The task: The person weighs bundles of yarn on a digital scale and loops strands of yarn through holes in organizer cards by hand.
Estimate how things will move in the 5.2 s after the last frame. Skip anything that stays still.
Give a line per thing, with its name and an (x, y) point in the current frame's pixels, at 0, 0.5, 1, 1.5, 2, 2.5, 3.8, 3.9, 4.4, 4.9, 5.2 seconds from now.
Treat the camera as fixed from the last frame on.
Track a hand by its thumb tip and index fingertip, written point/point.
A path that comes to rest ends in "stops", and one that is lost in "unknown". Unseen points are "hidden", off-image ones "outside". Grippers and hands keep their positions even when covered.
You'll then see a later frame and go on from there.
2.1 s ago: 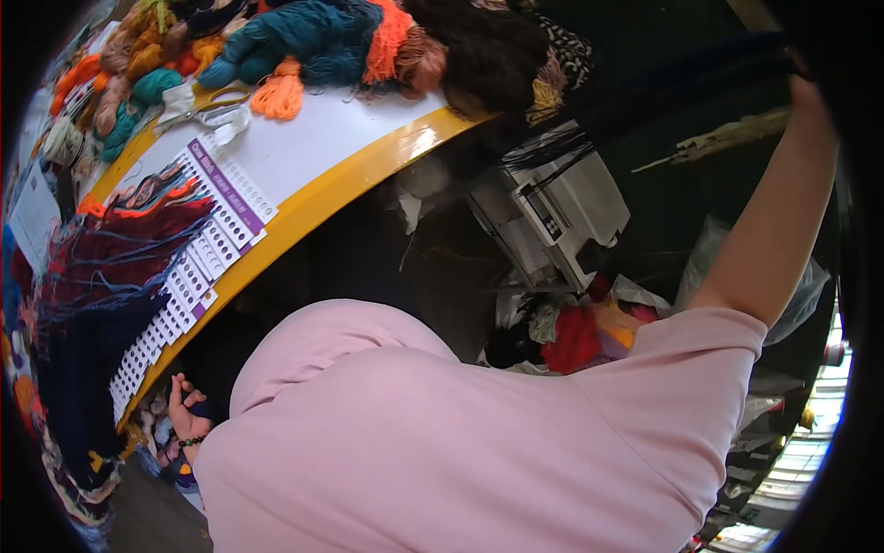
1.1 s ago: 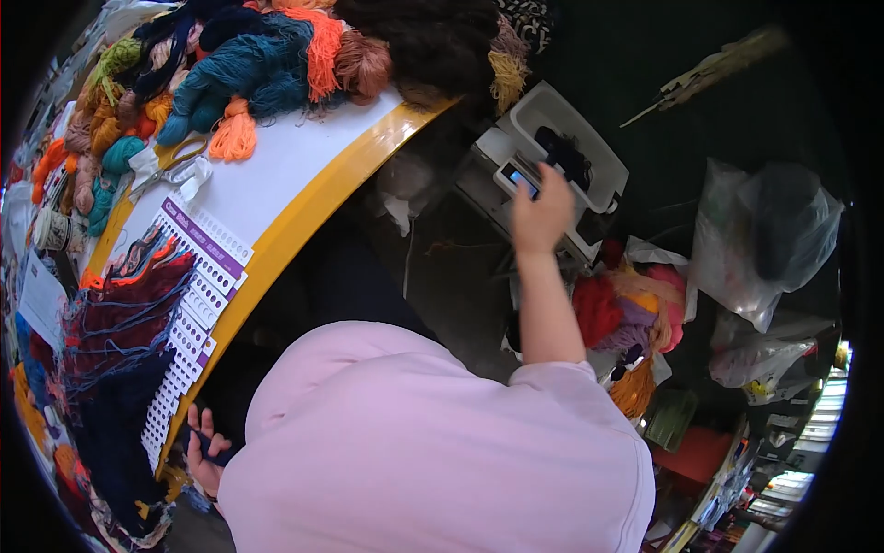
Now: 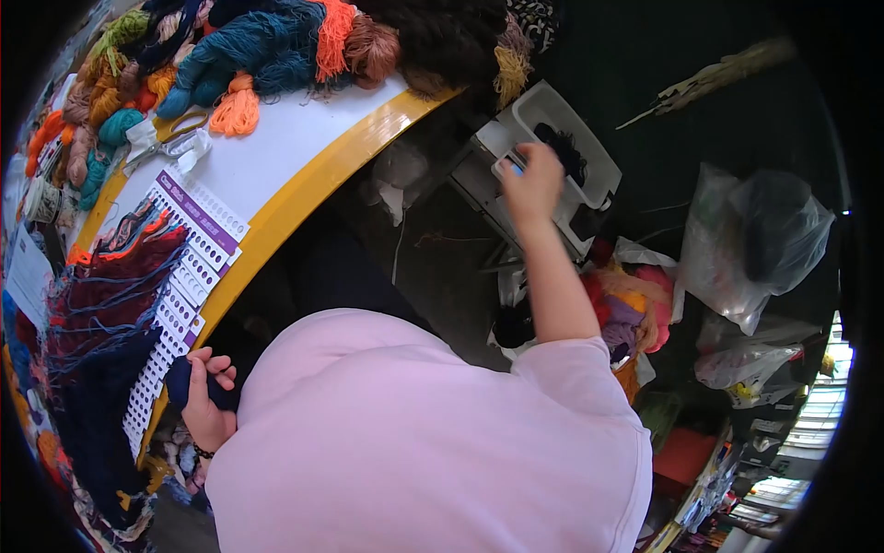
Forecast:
large navy yarn hank: (184, 383) (170, 384) (160, 369) (138, 383) (132, 351) (140, 349) (127, 367) (117, 369) (136, 355) (125, 360) (122, 379)
small navy yarn bundle: (562, 149) (507, 159) (197, 352) (181, 254) (202, 293) (195, 299) (193, 313) (191, 313) (173, 318) (156, 323) (146, 337)
white and purple organizer card: hidden hidden hidden (155, 336) (169, 322) (176, 321) (170, 329) (163, 334) (168, 331) (165, 340) (160, 351)
left hand: (191, 360)/(205, 349) (172, 379)/(178, 338) (187, 344)/(203, 349) (139, 351)/(153, 332) (141, 318)/(156, 315) (157, 323)/(176, 329) (139, 337)/(138, 339) (129, 337)/(125, 335) (153, 332)/(130, 309) (135, 340)/(126, 315) (128, 354)/(99, 334)
right hand: (502, 166)/(519, 154) (404, 178)/(404, 173) (206, 331)/(196, 328) (132, 192)/(137, 191) (155, 300)/(165, 305) (155, 312)/(167, 315) (181, 317)/(166, 300) (180, 317)/(166, 299) (161, 311)/(157, 316) (156, 311)/(161, 309) (159, 313)/(166, 311)

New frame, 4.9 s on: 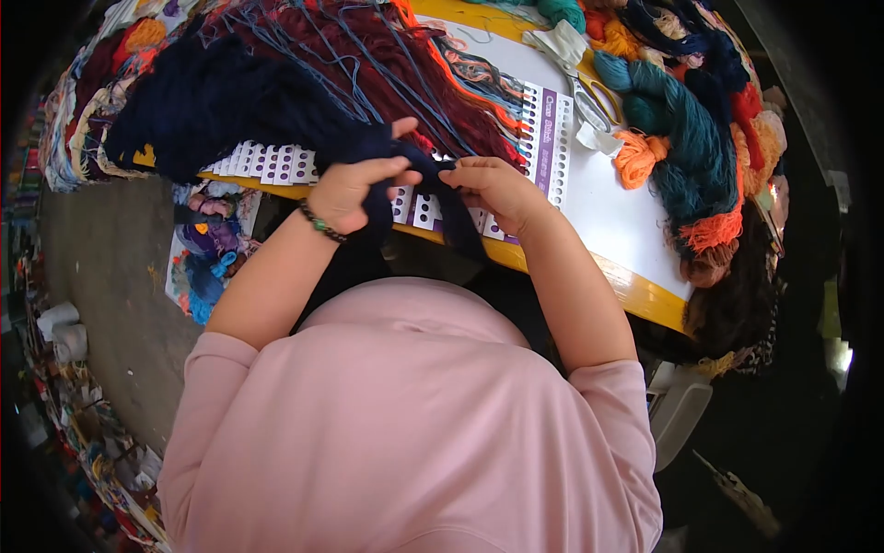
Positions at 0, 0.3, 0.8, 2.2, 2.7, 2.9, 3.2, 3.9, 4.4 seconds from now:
large navy yarn hank: (356, 148) (334, 157) (226, 182) (309, 167) (352, 172) (356, 169) (358, 167) (307, 154) (179, 119)
small navy yarn bundle: (445, 196) (420, 187) (318, 133) (366, 156) (408, 167) (411, 168) (416, 171) (371, 164) (317, 131)
white and purple organizer card: (421, 209) (398, 199) (374, 177) (391, 206) (437, 206) (444, 209) (447, 212) (438, 217) (433, 215)
left hand: (401, 164)/(411, 126) (371, 154)/(379, 102) (225, 131)/(213, 118) (353, 174)/(363, 126) (416, 200)/(401, 134) (416, 200)/(400, 131) (415, 198)/(402, 128) (347, 164)/(353, 121) (170, 61)/(183, 50)
right hand: (443, 176)/(446, 179) (439, 177)/(441, 181) (432, 178)/(431, 181) (391, 179)/(396, 158) (443, 173)/(441, 166) (441, 174)/(443, 166) (446, 178)/(448, 169) (420, 186)/(419, 173) (423, 184)/(422, 169)

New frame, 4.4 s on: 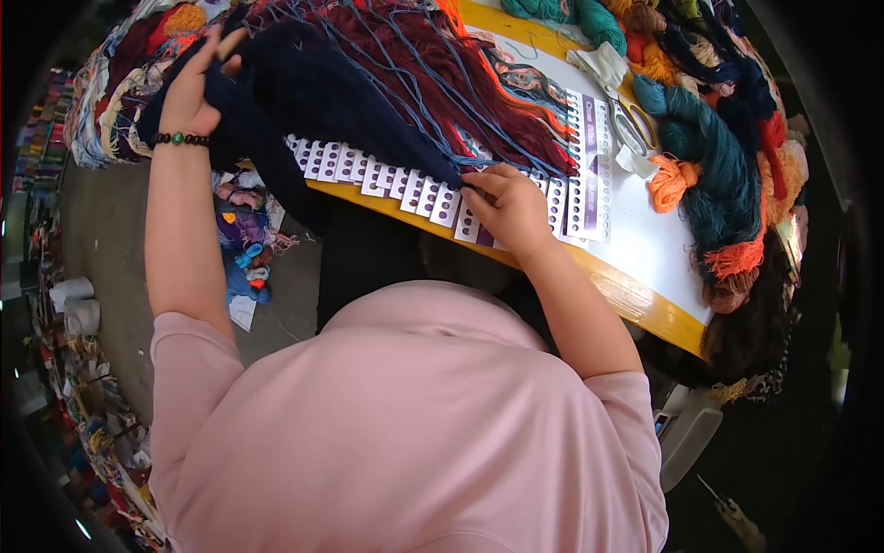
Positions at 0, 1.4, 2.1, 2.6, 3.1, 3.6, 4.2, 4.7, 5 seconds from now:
large navy yarn hank: (228, 104) (323, 223) (248, 202) (283, 233) (347, 252) (358, 253) (361, 254) (364, 260) (366, 264)
small navy yarn bundle: (373, 131) (334, 148) (334, 148) hidden hidden hidden hidden hidden hidden
small navy yarn bundle: hidden hidden (601, 329) (691, 423) (734, 493) (701, 478) (683, 460) stops
white and purple organizer card: (477, 224) hidden (491, 212) stops
left hand: (223, 43)/(236, 34) (368, 215)/(385, 201) (159, 167)/(156, 174) (263, 190)/(273, 189) (363, 205)/(374, 210) (382, 210)/(388, 216) (383, 212)/(389, 218) unknown
right hand: (470, 194)/(470, 178) (422, 218)/(417, 222) (688, 354)/(682, 353) (755, 444)/(745, 437) unknown

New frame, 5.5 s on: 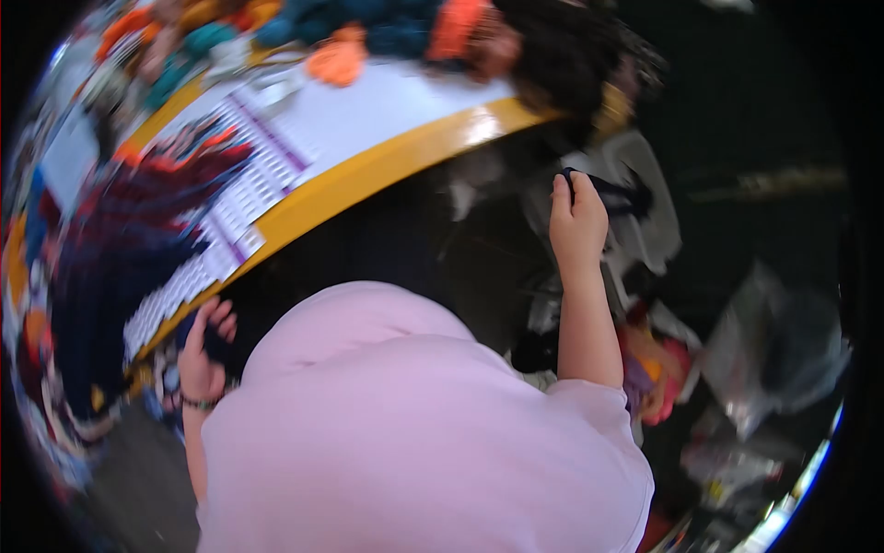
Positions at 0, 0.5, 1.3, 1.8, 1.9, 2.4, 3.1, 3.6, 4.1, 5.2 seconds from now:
large navy yarn hank: (207, 339) (188, 328) (180, 336) (151, 387) (143, 415) (176, 324) (168, 255) (174, 259) (175, 264) (150, 272)
small navy yarn bundle: (615, 196) (205, 298) (200, 297) (322, 167) (402, 140) (221, 290) (291, 192) (297, 198) (266, 227) (247, 240)
white and purple organizer card: hidden (239, 200) (239, 200) (239, 200) (239, 200) (239, 200) (239, 200) (252, 194) (233, 235) (216, 248)
left hand: (199, 313)/(215, 300) (216, 319)/(213, 275) (196, 314)/(204, 290) (110, 386)/(109, 372) (99, 423)/(91, 390) (206, 284)/(232, 297) (196, 223)/(210, 226) (201, 240)/(194, 238) (206, 234)/(200, 233) (168, 246)/(163, 238)
right hand: (556, 185)/(559, 192) (206, 305)/(217, 312) (202, 300)/(198, 304) (356, 114)/(353, 117) (433, 63)/(433, 61) (229, 295)/(217, 282) (229, 173)/(237, 172) (233, 185)/(241, 193) (207, 221)/(221, 229) (231, 237)/(229, 219)

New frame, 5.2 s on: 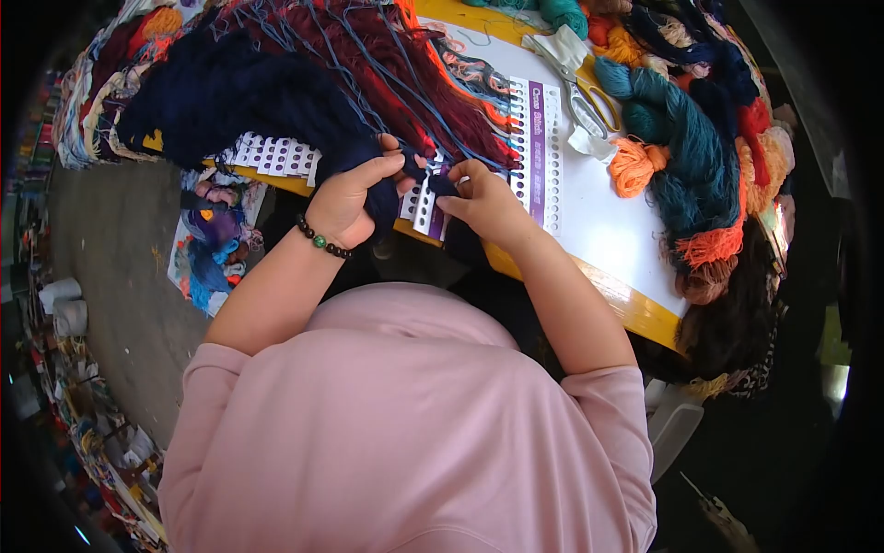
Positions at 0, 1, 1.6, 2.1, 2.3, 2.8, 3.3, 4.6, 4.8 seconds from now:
large navy yarn hank: (354, 156) (346, 163) (274, 171) (186, 169) (333, 175) (357, 181) (365, 176) (237, 198) (274, 226)
small navy yarn bundle: (456, 228) (422, 198) (357, 152) (349, 151) (406, 171) (418, 186) (429, 174) (346, 131) (346, 131)
left hand: (398, 161)/(398, 145) (393, 163)/(400, 115) (260, 114)/(270, 98) (222, 149)/(214, 123) (372, 199)/(376, 140) (422, 213)/(411, 144) (428, 215)/(409, 150) (223, 159)/(242, 152) (260, 192)/(311, 173)
right hand: (444, 207)/(453, 187) (444, 184)/(451, 190) (440, 190)/(444, 195) (425, 182)/(428, 184) (425, 179)/(407, 171) (441, 190)/(432, 178) (451, 179)/(454, 171) (430, 213)/(437, 176) (362, 226)/(367, 205)

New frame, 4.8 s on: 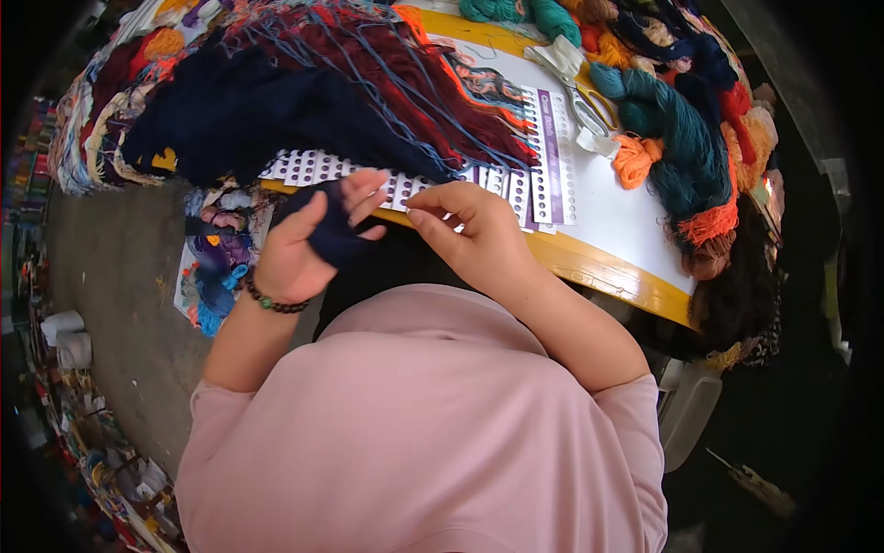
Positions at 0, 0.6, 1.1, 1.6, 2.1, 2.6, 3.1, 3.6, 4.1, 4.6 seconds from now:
large navy yarn hank: (329, 224) (325, 202) (332, 195) (244, 186) (241, 220) (346, 251) (340, 262) (366, 279) (509, 307) (494, 291)
small navy yarn bundle: hidden hidden (416, 187) (547, 337) (670, 390) (730, 461) (700, 451) (687, 437) stops
left hand: (316, 189)/(363, 173) (364, 194)/(385, 186) (367, 189)/(386, 203) (177, 138)/(178, 135) (213, 180)/(223, 177) (350, 210)/(356, 221) (351, 211)/(361, 219) (379, 230)/(399, 238) (518, 323)/(534, 287) (511, 308)/(524, 294)
right hand: (422, 219)/(422, 201) (400, 209)/(394, 211) (445, 188)/(437, 197) (625, 363)/(623, 364) (738, 420)/(732, 418) unknown

